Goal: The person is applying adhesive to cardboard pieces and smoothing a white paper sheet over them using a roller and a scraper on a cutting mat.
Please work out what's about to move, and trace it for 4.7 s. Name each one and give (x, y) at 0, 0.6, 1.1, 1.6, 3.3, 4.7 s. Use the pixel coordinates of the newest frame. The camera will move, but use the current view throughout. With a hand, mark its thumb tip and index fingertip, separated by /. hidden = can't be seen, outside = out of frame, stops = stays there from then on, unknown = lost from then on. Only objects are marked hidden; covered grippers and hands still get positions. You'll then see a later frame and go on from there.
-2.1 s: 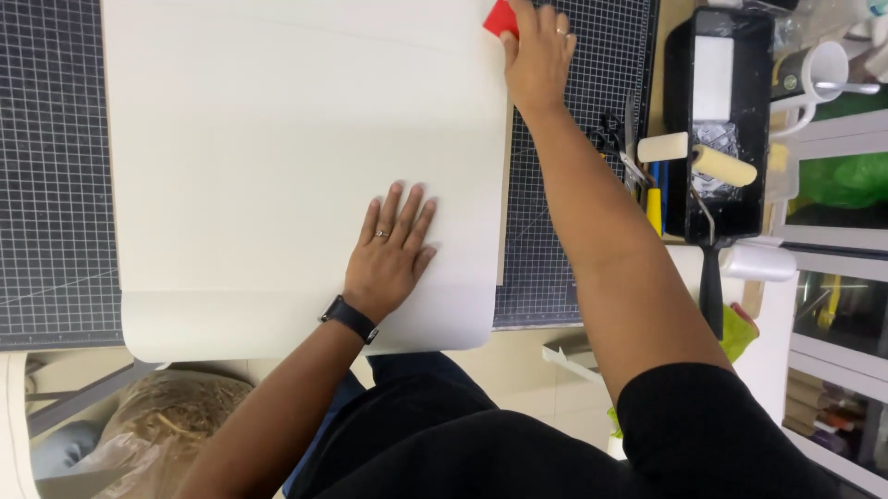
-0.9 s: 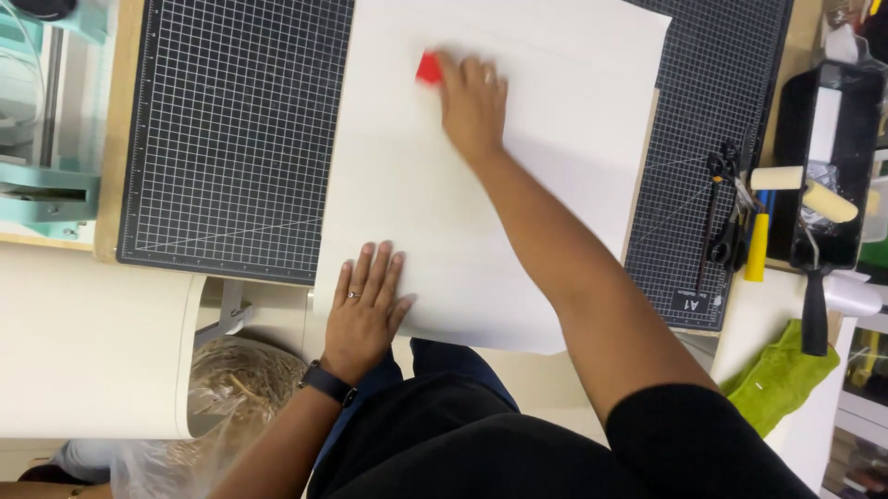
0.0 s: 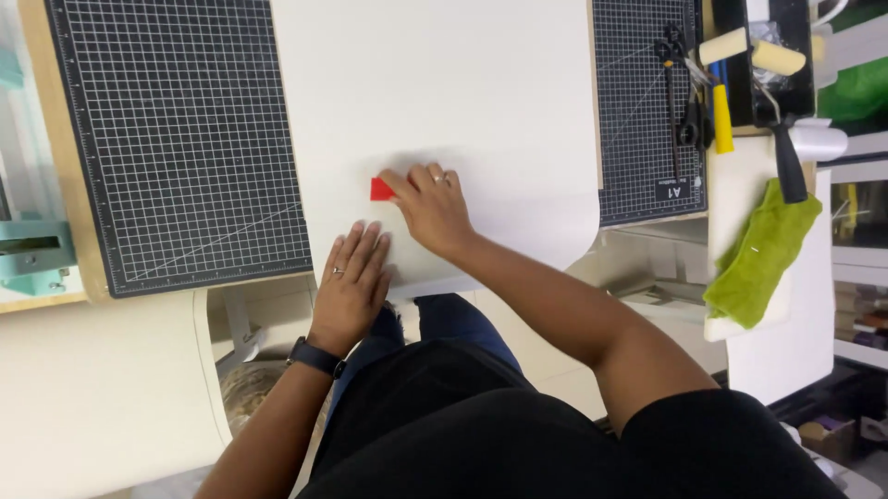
red plastic scraper: (384, 189) (380, 112) (380, 175) (627, 140) (685, 173) (683, 164)
white paper sheet with cardboard backing: (444, 132) (441, 140) (444, 143) (455, 123) hidden (392, 83)
left hand: (390, 272)/(391, 234) (387, 272)/(385, 240) (386, 270)/(388, 237) (346, 178)/(298, 144) unknown
right hand: (395, 198)/(382, 174) (399, 132)/(387, 106) (392, 183)/(384, 159) (618, 146)/(631, 130) (639, 143)/(647, 129) (650, 105)/(661, 86)

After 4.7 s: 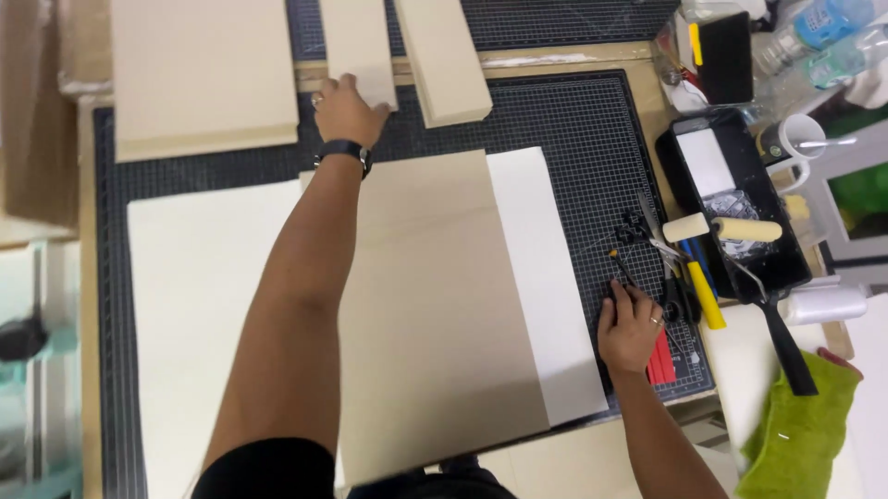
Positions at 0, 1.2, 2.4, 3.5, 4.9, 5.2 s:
narrow cardboard strip: (357, 44) (363, 57) (345, 69) (359, 297) (396, 313) (395, 315)
narrow cardboard strip: hidden hidden hidden (438, 302) (465, 288) (464, 290)
left hand: (387, 107)/(353, 84) (403, 94)/(325, 45) (374, 80)/(306, 53) (398, 378)/(339, 327) (387, 372)/(374, 332) (386, 374)/(373, 334)
right hand: (610, 299)/(617, 282) (608, 297)/(615, 281) (610, 297)/(616, 280) (464, 344)/(483, 317) (497, 315)/(503, 297) (496, 315)/(502, 296)

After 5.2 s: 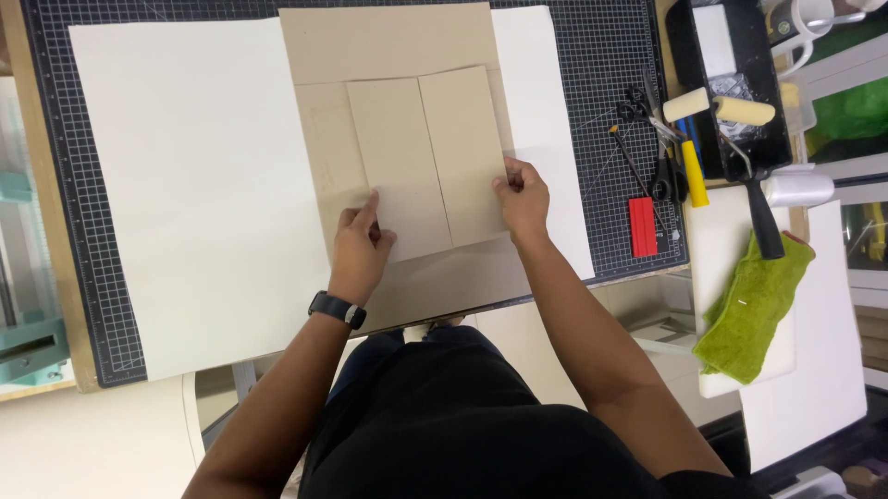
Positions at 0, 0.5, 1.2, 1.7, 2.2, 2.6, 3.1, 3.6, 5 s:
paint roller with black handle: (749, 169) (749, 169) (749, 169) (749, 169) (749, 169) (749, 169) (749, 169) (749, 169) (776, 167)
left hand: (386, 235)/(372, 196) (387, 234)/(374, 195) (392, 236)/(377, 197) (451, 195)/(442, 138) (445, 206)/(436, 140) (443, 209)/(437, 143) (453, 265)/(460, 201) (451, 253)/(458, 199) (532, 129)/(494, 123)
right hand: (497, 182)/(503, 165) (497, 184)/(504, 165) (499, 182)/(506, 165) (483, 186)/(505, 162) (480, 186)/(504, 159) (482, 189)/(501, 152) (473, 191)/(500, 149) (472, 190)/(500, 148) (795, 195)/(795, 166)

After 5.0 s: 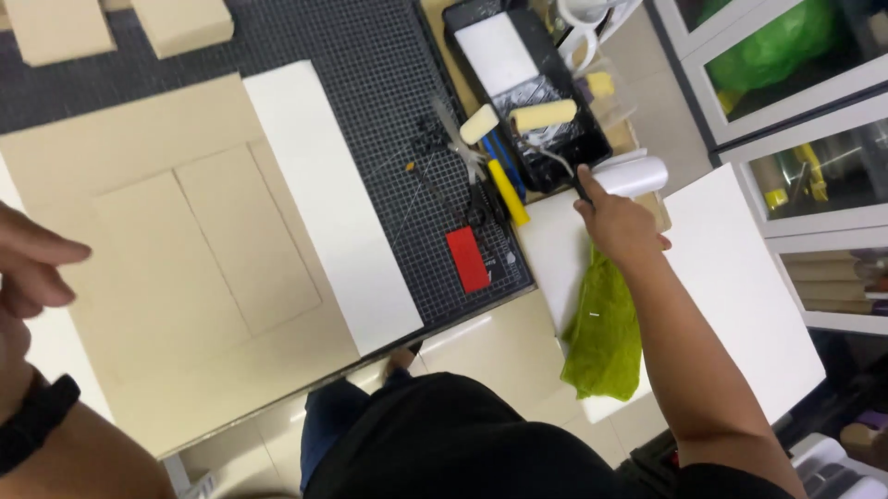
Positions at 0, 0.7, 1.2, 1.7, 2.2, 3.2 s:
paint roller with black handle: (569, 169) (529, 97) (561, 130) (560, 106) (569, 135) (233, 243)
left hand: outside/(77, 242) (227, 287)/(201, 266) (231, 288)/(208, 271) (229, 293)/(206, 270) (228, 299)/(204, 270) (234, 314)/(228, 290)
right hand: (582, 198)/(584, 166) (536, 119)/(537, 97) (577, 137)/(574, 118) (584, 128)/(581, 115) (590, 139)/(585, 123) (320, 279)/(308, 232)

